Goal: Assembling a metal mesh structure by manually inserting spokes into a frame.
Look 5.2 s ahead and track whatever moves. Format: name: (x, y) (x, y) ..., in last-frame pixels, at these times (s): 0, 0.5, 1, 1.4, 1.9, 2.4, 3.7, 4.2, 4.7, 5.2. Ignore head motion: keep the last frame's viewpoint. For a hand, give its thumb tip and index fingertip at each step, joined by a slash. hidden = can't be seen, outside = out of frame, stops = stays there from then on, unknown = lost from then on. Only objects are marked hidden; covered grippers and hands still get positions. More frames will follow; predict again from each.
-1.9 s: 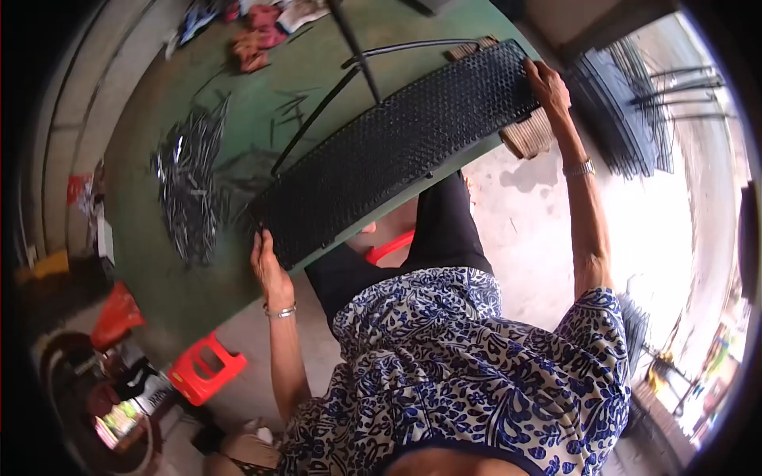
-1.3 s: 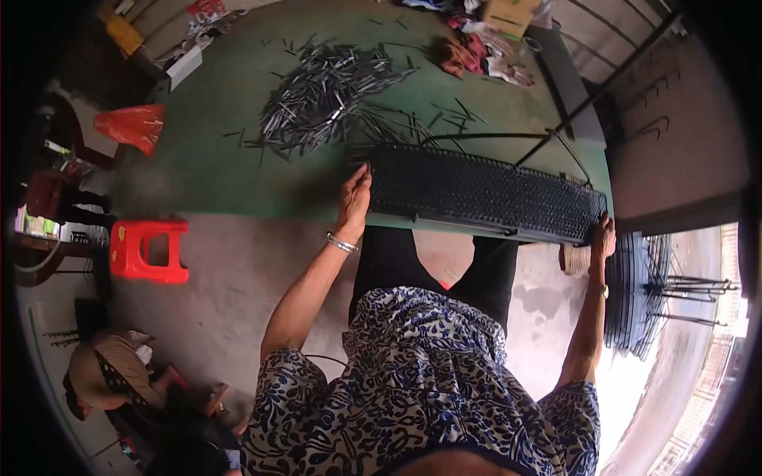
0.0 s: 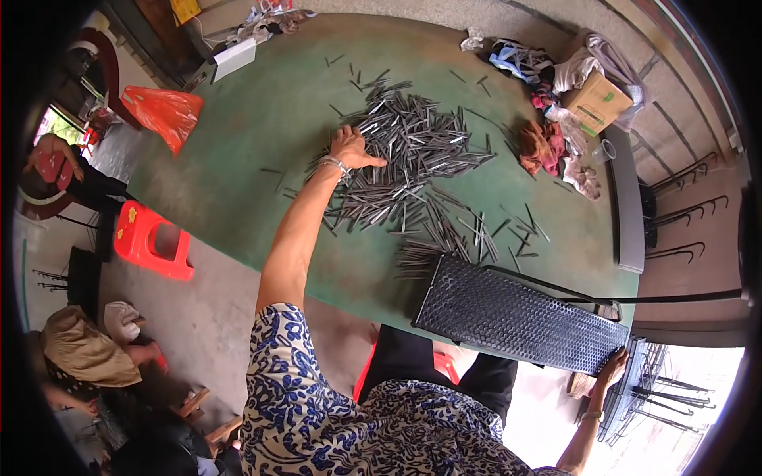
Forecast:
bundle of thin dark spokes: hidden (372, 138) (379, 128) (408, 150) (411, 187) (399, 190) (393, 213) (393, 233) (383, 231) (385, 232)
left hand: (385, 167)/(351, 129) (378, 156)/(370, 147) (389, 136)/(372, 135) (418, 178)/(411, 176) (423, 209)/(412, 201) (388, 187)/(394, 189) (414, 223)/(394, 198) (413, 232)/(402, 215) (390, 227)/(385, 213) (405, 234)/(400, 222)
right hand: (622, 351)/(621, 349) (621, 350)/(619, 351) (610, 342)/(606, 332) (436, 161)/(444, 159) (422, 155)/(417, 162) (421, 150)/(420, 158) (403, 184)/(378, 195) (390, 233)/(390, 204) (381, 254)/(366, 241) (394, 262)/(377, 250)

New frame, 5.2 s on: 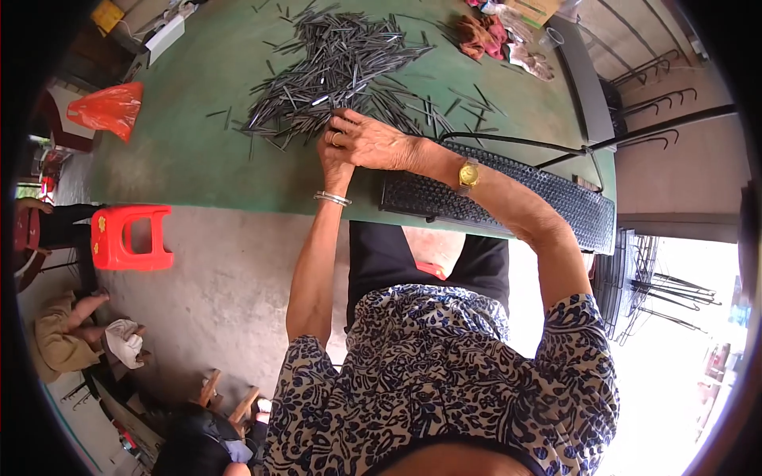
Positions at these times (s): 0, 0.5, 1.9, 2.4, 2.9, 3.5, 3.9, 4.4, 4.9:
bundle of thin dark spokes: (335, 131) (327, 135) (387, 193) (395, 202) (397, 205) stops
left hand: (357, 131)/(349, 122) (344, 135)/(327, 124) (412, 196)/(410, 196) (418, 208)/(417, 212) (421, 210)/(421, 205) (421, 203)/(421, 197) (424, 202)/(425, 202) (424, 209)/(426, 203) (426, 212)/(427, 205)
right hand: (349, 154)/(329, 146) (438, 83)/(436, 82) (416, 125)/(418, 123) (405, 131)/(406, 125) (415, 146)/(421, 148) (429, 121)/(430, 118) (425, 126)/(426, 123) (423, 128)/(423, 125) (419, 163)/(419, 155)

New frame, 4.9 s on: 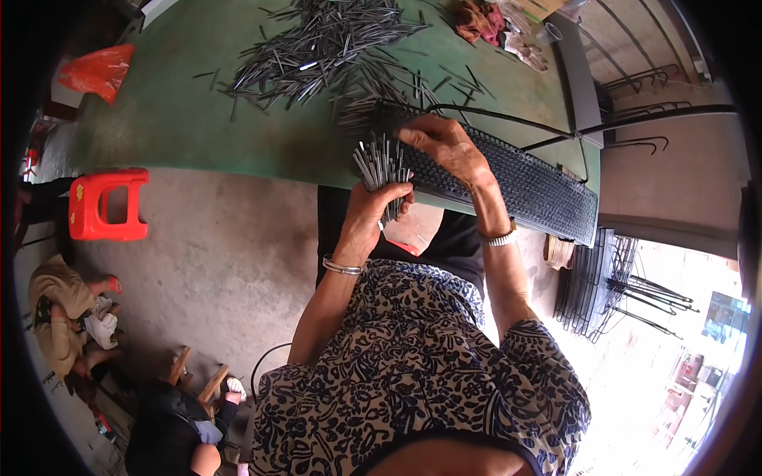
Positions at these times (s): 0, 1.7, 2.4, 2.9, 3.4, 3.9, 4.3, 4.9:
bundle of thin dark spokes: (383, 174) (403, 179) (400, 178) (403, 181) (410, 187) (410, 189) (412, 189) (408, 185)
left hand: (408, 182)/(409, 176) (424, 191)/(422, 190) (423, 187)/(426, 178) (426, 191)/(430, 184) (431, 197)/(435, 189) (432, 200)/(437, 192) (433, 203)/(438, 193) (431, 196)/(436, 185)
right hand: (405, 133)/(406, 126) (410, 142)/(410, 143) (424, 106)/(428, 105) (412, 128)/(408, 120) (447, 99)/(443, 99) (438, 100)/(439, 97) (422, 110)/(421, 104) (427, 151)/(425, 153)

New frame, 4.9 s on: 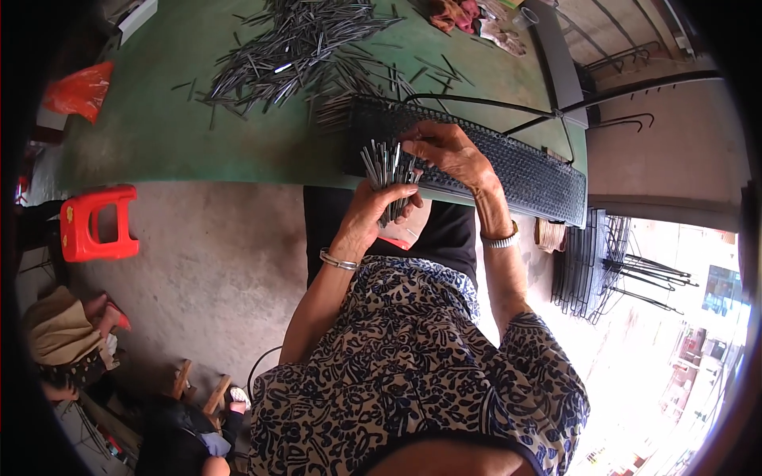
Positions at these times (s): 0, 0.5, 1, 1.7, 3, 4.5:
bundle of thin dark spokes: (389, 177) (389, 176) (393, 175) (400, 176) stops
left hand: (414, 187)/(418, 176) (412, 181)/(415, 168) (417, 182)/(420, 168) (423, 187)/(419, 188) (428, 181)/(430, 170) (431, 187)/(435, 176)
right hand: (406, 142)/(405, 144) (437, 102)/(437, 99) (418, 107)/(416, 103) (412, 148)/(415, 147) (419, 109)/(425, 107) (454, 117)/(450, 117)

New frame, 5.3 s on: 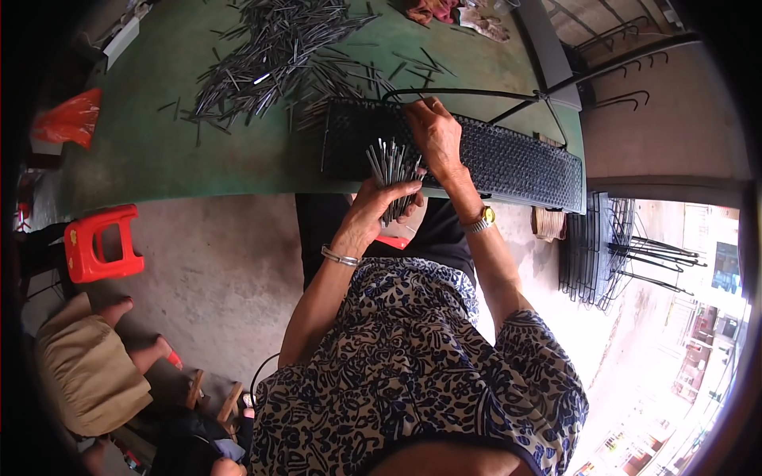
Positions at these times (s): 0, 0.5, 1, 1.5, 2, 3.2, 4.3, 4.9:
bundle of thin dark spokes: (393, 176) (396, 173) (393, 173) (395, 175) (399, 171) (398, 178) (408, 180) (407, 179)
right hand: (414, 108)/(413, 104) (417, 143)/(413, 143) (427, 103)/(430, 97) (425, 118)/(426, 108) (419, 140)/(418, 142) (436, 105)/(439, 100) (428, 112)/(429, 106) (423, 109)/(425, 103)

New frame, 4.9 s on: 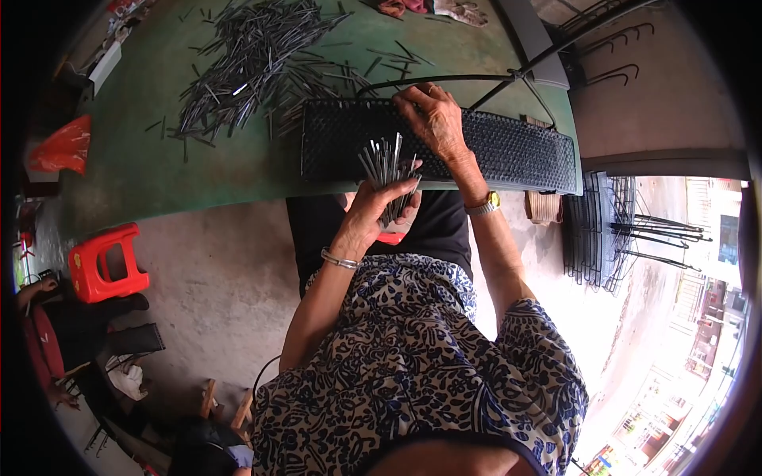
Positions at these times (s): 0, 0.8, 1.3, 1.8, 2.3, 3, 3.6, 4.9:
right hand: (401, 102)/(403, 95) (400, 102)/(401, 96) (399, 141)/(399, 139) (430, 102)/(427, 103) (417, 105)/(416, 97) (439, 99)/(442, 94) (415, 143)/(417, 140) (419, 157)/(418, 158)

